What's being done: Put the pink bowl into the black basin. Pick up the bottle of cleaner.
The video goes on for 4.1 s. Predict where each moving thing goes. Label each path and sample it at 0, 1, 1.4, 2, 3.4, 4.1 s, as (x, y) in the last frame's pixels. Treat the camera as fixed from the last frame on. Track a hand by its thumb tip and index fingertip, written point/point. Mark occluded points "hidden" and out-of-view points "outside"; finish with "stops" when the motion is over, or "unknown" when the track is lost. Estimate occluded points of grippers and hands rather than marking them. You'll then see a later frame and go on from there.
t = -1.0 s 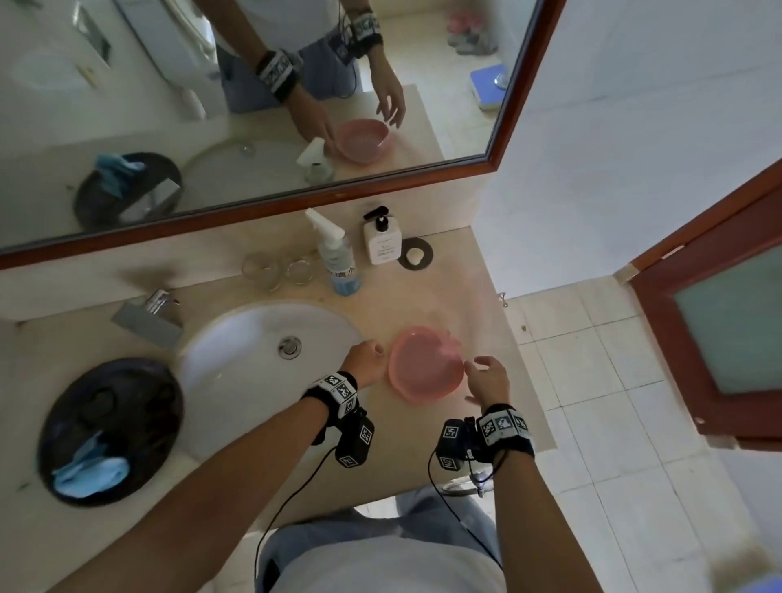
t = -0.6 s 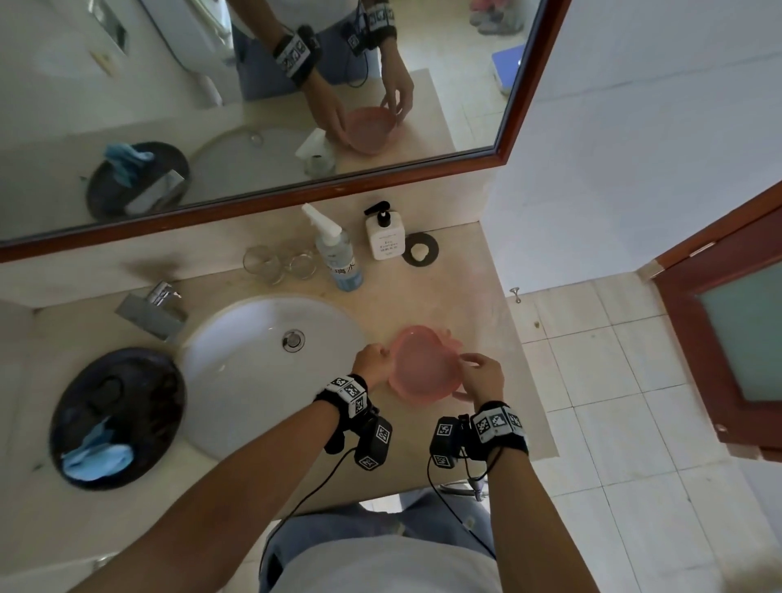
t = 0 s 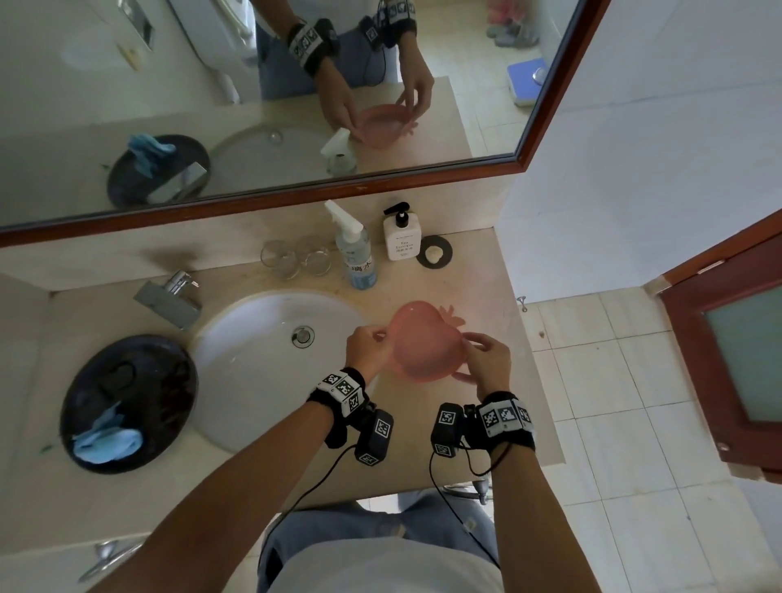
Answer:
pink bowl: (425, 341) (204, 366) (137, 378) (130, 375) stops
spray bottle of blue cleaner: (354, 252) (354, 252) (354, 252) (354, 252) (354, 252) (229, 301)
left hand: (395, 335)/(396, 334) (159, 379)/(165, 371) (91, 400)/(100, 399) (85, 399)/(95, 394) (323, 309)/(313, 292) (235, 347)/(215, 326)
right hand: (456, 340)/(460, 338) (225, 357)/(235, 352) (153, 363)/(156, 363) (142, 356)/(147, 361) (339, 254)/(361, 229) (196, 301)/(224, 290)

